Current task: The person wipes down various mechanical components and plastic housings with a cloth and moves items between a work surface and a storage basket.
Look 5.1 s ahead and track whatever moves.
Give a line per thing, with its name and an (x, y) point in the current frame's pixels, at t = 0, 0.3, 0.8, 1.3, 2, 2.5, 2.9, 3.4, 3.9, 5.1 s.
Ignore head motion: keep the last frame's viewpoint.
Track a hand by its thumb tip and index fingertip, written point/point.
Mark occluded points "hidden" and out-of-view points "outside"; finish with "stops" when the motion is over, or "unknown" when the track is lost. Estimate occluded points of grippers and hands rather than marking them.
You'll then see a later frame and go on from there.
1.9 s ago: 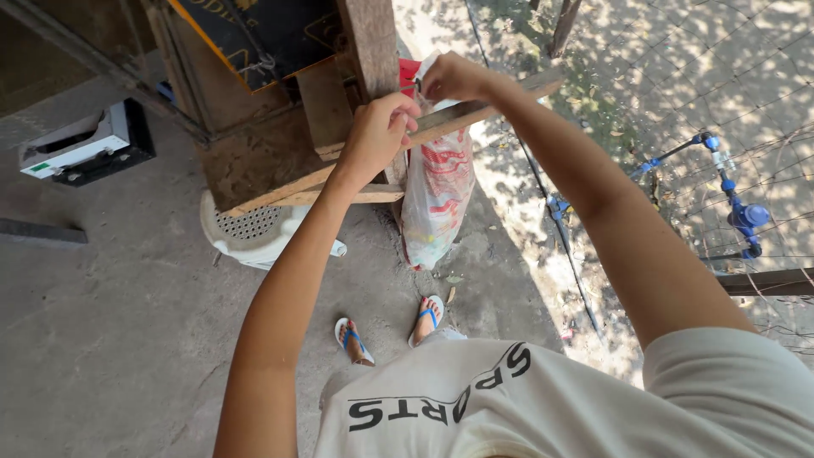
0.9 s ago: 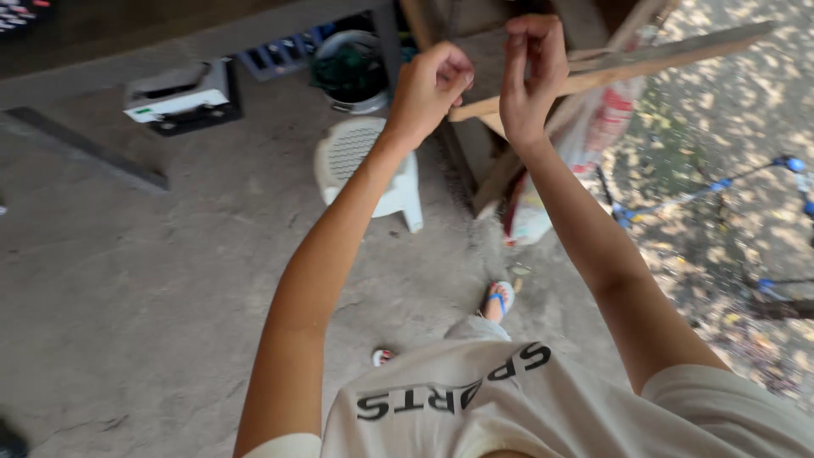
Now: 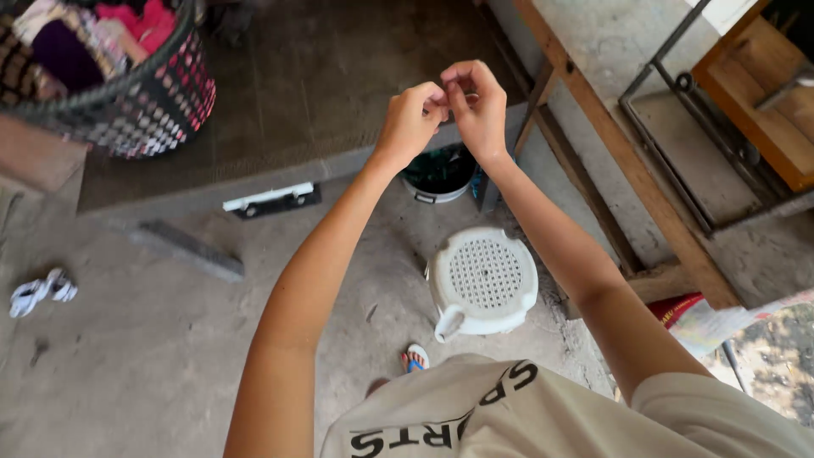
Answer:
left hand: (439, 101)/(443, 101) (436, 25)/(441, 27) outside outside outside outside outside outside outside outside
right hand: (451, 82)/(446, 75) (448, 24)/(443, 18) outside outside outside outside outside outside outside outside

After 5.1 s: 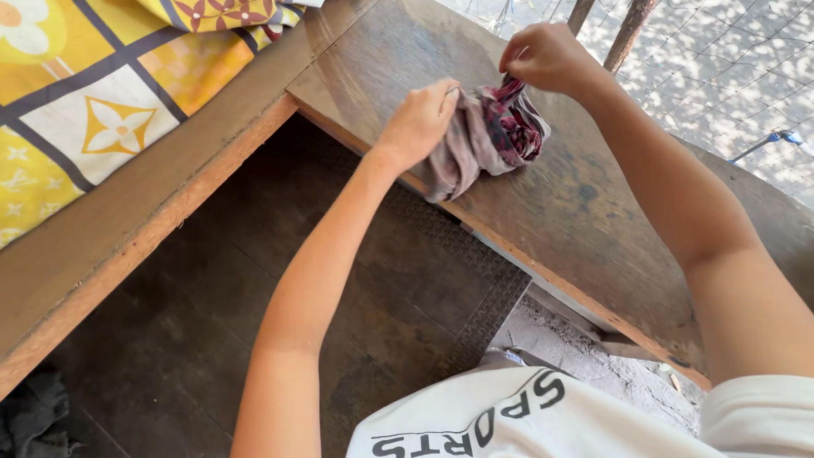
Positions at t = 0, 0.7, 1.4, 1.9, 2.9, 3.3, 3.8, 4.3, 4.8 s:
grey and purple cloth: (486, 134) (469, 56) (582, 97) (575, 81) (666, 81) (684, 104) (752, 147) (755, 124) (756, 187)
left hand: (459, 94)/(451, 81) (462, 74)/(450, 41) (565, 119)/(573, 86) (564, 96)/(569, 63) (661, 75)/(678, 39) (666, 116)/(694, 81) (733, 146)/(755, 124) (745, 122)/(765, 110) (737, 192)/(763, 184)
right hand: (513, 70)/(509, 68) (462, 58)/(470, 38) (577, 111)/(591, 103) (573, 82)/(587, 72) (673, 64)/(693, 50) (681, 111)/(702, 99) (771, 141)/(790, 119) (775, 118)/(797, 103) (761, 199)/(800, 177)

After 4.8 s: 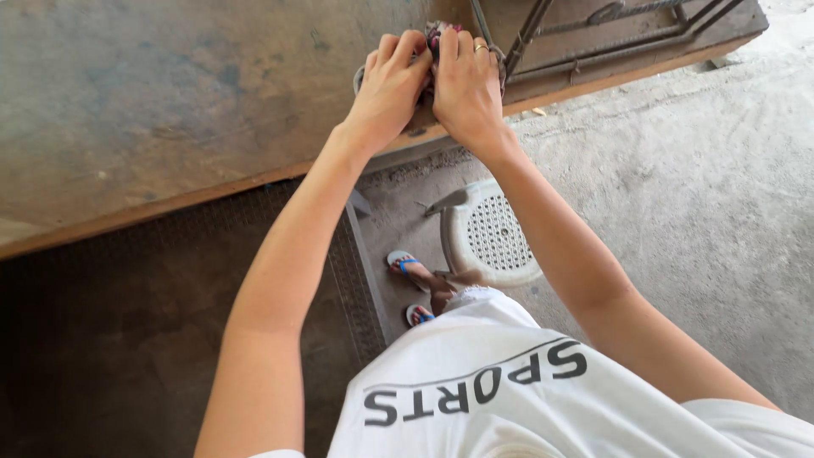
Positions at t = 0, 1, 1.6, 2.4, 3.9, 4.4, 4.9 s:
grey and purple cloth: (430, 70) (296, 124) (238, 200) (49, 278) outside outside (11, 154)
left hand: (421, 86)/(430, 67) (261, 145)/(264, 126) (219, 219)/(220, 207) (26, 318)/(14, 300) outside outside outside/(7, 178)
right hand: (444, 75)/(449, 39) (274, 124)/(267, 105) (237, 202)/(226, 181) (31, 296)/(14, 280) outside outside (9, 171)/(1, 149)

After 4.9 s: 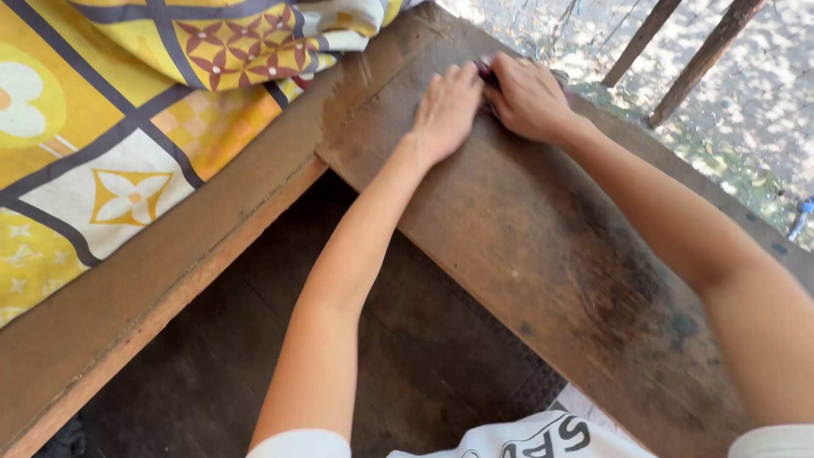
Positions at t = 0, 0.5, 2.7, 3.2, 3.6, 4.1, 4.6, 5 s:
grey and purple cloth: (502, 81) (515, 75) outside (403, 21) (310, 79) (159, 242) (12, 388) outside
yellow patterned sheet: (140, 108) (140, 108) (114, 92) (96, 175) (30, 263) outside outside outside
left hand: (473, 95)/(476, 92) (490, 78)/(492, 72) outside (283, 64)/(292, 58) (184, 200)/(197, 188) (16, 412)/(43, 384) outside outside
right hand: (487, 91)/(499, 74) (501, 75)/(511, 58) outside outside (283, 83)/(285, 69) (118, 241)/(130, 220) outside outside

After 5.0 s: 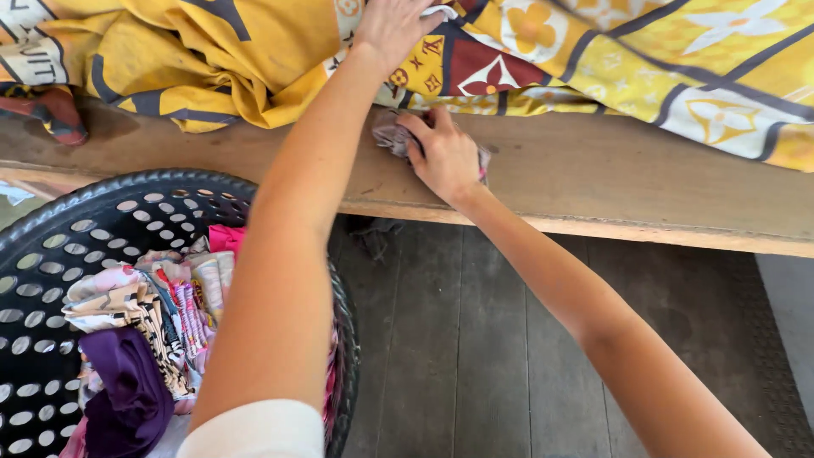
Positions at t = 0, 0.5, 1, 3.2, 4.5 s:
grey and purple cloth: (413, 142) (538, 111) (617, 121) (526, 102) (526, 102)
yellow patterned sheet: (432, 57) (437, 50) (455, 39) (368, 40) (357, 22)
dark green wristwatch: hidden (425, 77) (425, 77) (327, 91) (282, 90)
left hand: (411, 29)/(431, 14) (418, 53)/(424, 50) (417, 48)/(427, 52) (238, 45)/(250, 32) (271, 48)/(268, 66)
right hand: (410, 142)/(400, 120) (538, 120)/(542, 107) (610, 107)/(622, 104) (347, 102)/(335, 79) (341, 69)/(337, 41)

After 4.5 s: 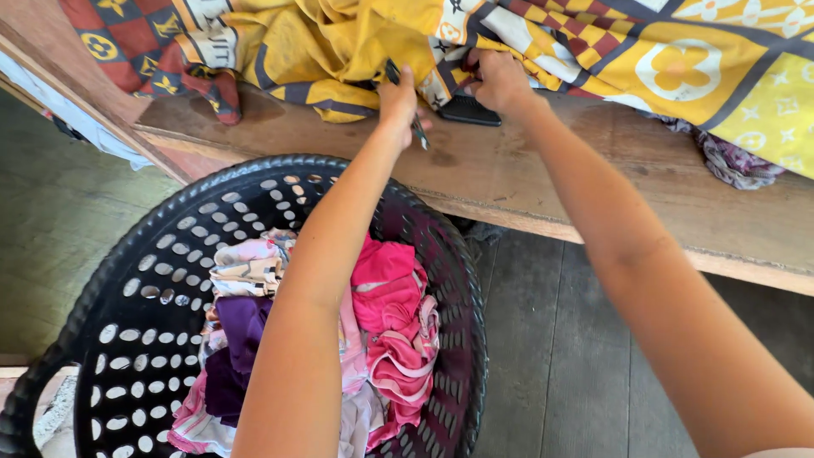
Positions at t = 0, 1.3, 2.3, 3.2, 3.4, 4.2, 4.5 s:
dark green wristwatch: (407, 104) outside outside hidden hidden hidden hidden
flat dark plastic pieces: (471, 112) outside outside outside outside hidden hidden
left hand: (407, 66)/(398, 80) outside outside unknown
right hand: (470, 89)/(471, 62) outside outside unknown

